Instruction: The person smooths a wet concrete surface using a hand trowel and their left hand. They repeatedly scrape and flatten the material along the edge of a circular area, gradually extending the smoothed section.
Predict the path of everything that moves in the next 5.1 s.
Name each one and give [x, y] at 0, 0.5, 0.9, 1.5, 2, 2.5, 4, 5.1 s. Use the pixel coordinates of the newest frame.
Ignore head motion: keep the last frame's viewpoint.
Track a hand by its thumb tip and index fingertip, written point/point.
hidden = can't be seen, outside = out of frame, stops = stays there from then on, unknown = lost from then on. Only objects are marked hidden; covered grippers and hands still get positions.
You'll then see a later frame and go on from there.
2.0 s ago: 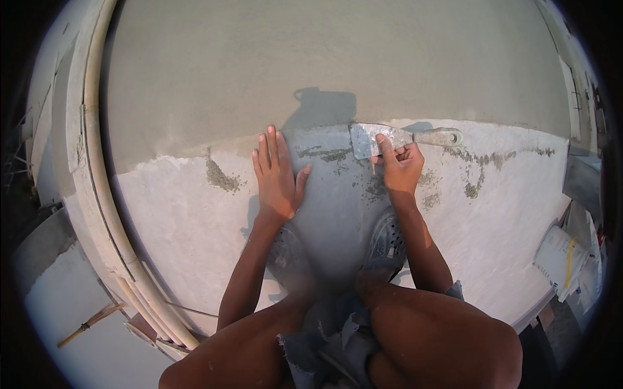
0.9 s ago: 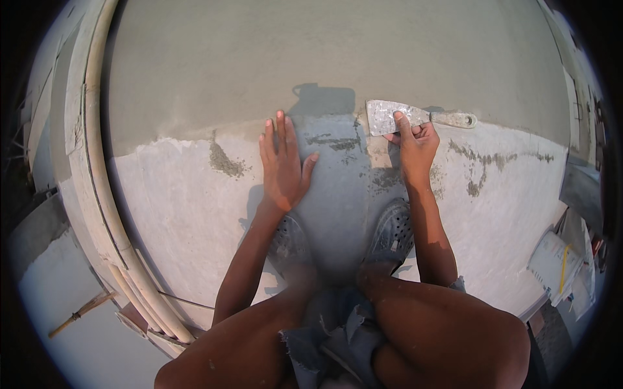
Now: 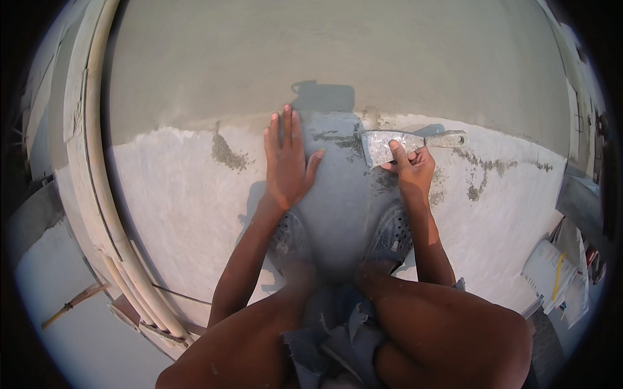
metal putty knife with cement-stained handle: [410, 143] [404, 144] [410, 121] [400, 145] [396, 147] [391, 150] [396, 116] [361, 128]
right hand: [395, 134]/[407, 152] [391, 135]/[402, 152] [389, 118]/[403, 136] [386, 133]/[399, 151] [381, 138]/[395, 155] [376, 140]/[390, 155] [374, 116]/[388, 135] [344, 127]/[362, 142]

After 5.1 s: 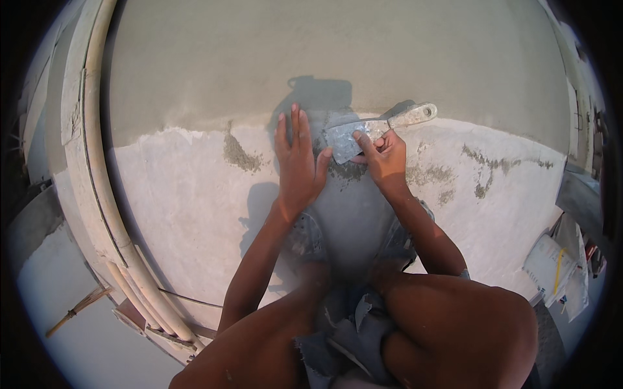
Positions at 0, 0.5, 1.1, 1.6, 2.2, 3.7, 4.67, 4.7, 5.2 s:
metal putty knife with cement-stained handle: [376, 128] [381, 157] [432, 196] [441, 166] [436, 145] [420, 120] [357, 108] [354, 110] [349, 101]
right hand: [359, 127]/[376, 142] [364, 159]/[371, 166] [420, 191]/[422, 195] [424, 160]/[426, 161] [417, 137]/[424, 133] [396, 117]/[408, 136] [342, 112]/[352, 122] [340, 113]/[350, 122] [325, 111]/[334, 116]

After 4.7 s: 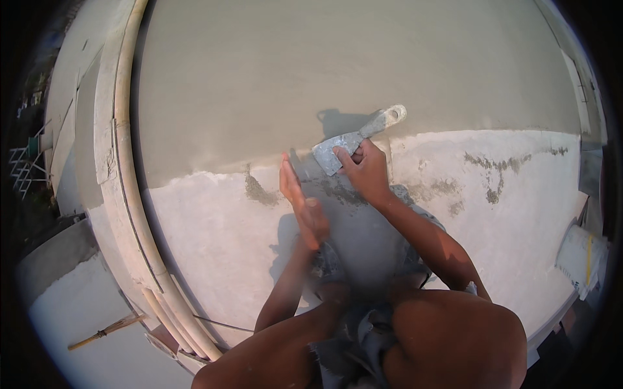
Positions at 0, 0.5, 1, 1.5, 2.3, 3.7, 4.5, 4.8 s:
metal putty knife with cement-stained handle: [356, 138] [350, 130] [331, 133] [471, 155] [450, 148] [439, 149] [473, 152] [471, 150]
left hand: [313, 200]/[283, 161] [294, 198]/[266, 166] [297, 202]/[267, 173] [361, 184]/[345, 151] [383, 179]/[368, 141] stops
right hand: [343, 143]/[354, 150] [330, 142]/[340, 146] [312, 152]/[323, 151] [455, 148]/[458, 155] [434, 145]/[442, 153] [420, 144]/[429, 153] [455, 144]/[460, 153] [457, 142]/[462, 151]

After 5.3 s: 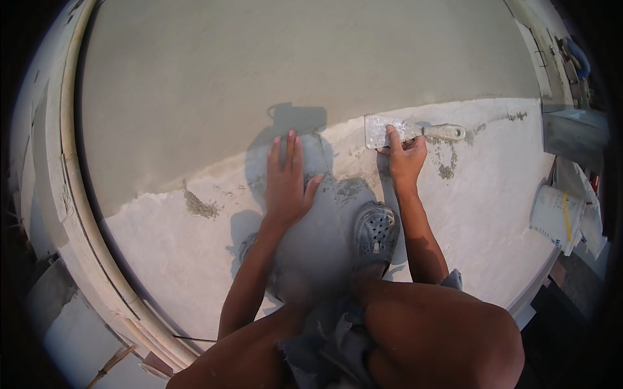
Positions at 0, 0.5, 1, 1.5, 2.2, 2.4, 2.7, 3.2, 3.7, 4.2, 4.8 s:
metal putty knife with cement-stained handle: [411, 131] [398, 133] [407, 127] [373, 123] [328, 217] [326, 214] [322, 209] [318, 195] [322, 203] [317, 185] [317, 181]
left hand: [319, 175]/[296, 139] [318, 174]/[296, 139] [335, 214]/[327, 176] [313, 183]/[295, 149] [273, 210]/[270, 191] [278, 207]/[275, 188] [282, 208]/[276, 182] [277, 208]/[271, 180] [281, 209]/[275, 182] [291, 210]/[277, 180] [292, 205]/[277, 176]
right hand: [389, 125]/[397, 135] [376, 129]/[385, 138] [385, 126]/[395, 136] [352, 136]/[367, 139] [325, 214]/[308, 208] [319, 214]/[310, 206] [313, 206]/[306, 199] [311, 198]/[304, 190] [312, 198]/[305, 192] [309, 186]/[303, 180] [307, 182]/[300, 175]

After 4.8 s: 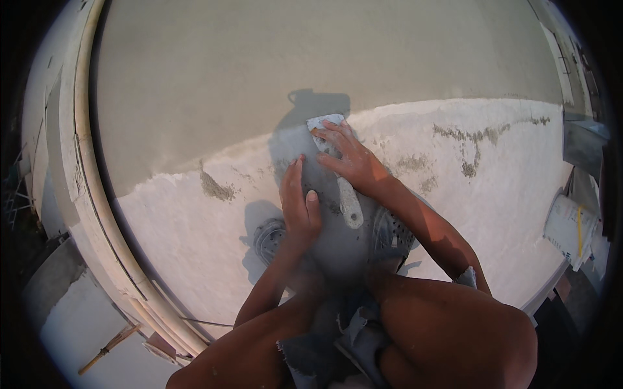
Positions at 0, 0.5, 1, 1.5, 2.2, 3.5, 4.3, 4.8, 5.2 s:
metal putty knife with cement-stained handle: [340, 169] [342, 174] [365, 169] [357, 168] [451, 166] [440, 124] [410, 185] [290, 155] [283, 144]
left hand: [312, 192]/[299, 161] [313, 191]/[298, 161] [315, 192]/[299, 162] [314, 191]/[299, 161] [370, 199]/[376, 159] [272, 185]/[256, 150] [284, 249]/[291, 215] [201, 201]/[188, 175] [199, 206]/[178, 184]
right hand: [329, 170]/[323, 162] [331, 172]/[325, 165] [351, 159]/[337, 136] [351, 157]/[330, 135] [434, 146]/[433, 129] [421, 115]/[421, 96] [389, 181]/[399, 164] [265, 155]/[278, 150] [262, 145]/[278, 156]

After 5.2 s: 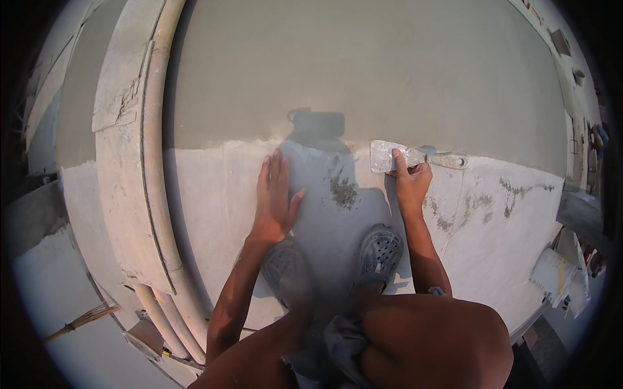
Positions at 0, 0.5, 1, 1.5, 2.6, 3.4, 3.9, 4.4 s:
metal putty knife with cement-stained handle: [414, 159] [413, 157] [406, 151] [394, 150] [371, 151] [367, 141] [358, 131] [329, 138]
right hand: [396, 152]/[401, 167] [392, 147]/[399, 165] [384, 146]/[395, 166] [374, 145]/[384, 161] [349, 151]/[364, 167] [342, 141]/[358, 158] [332, 131]/[348, 147] [310, 141]/[327, 153]

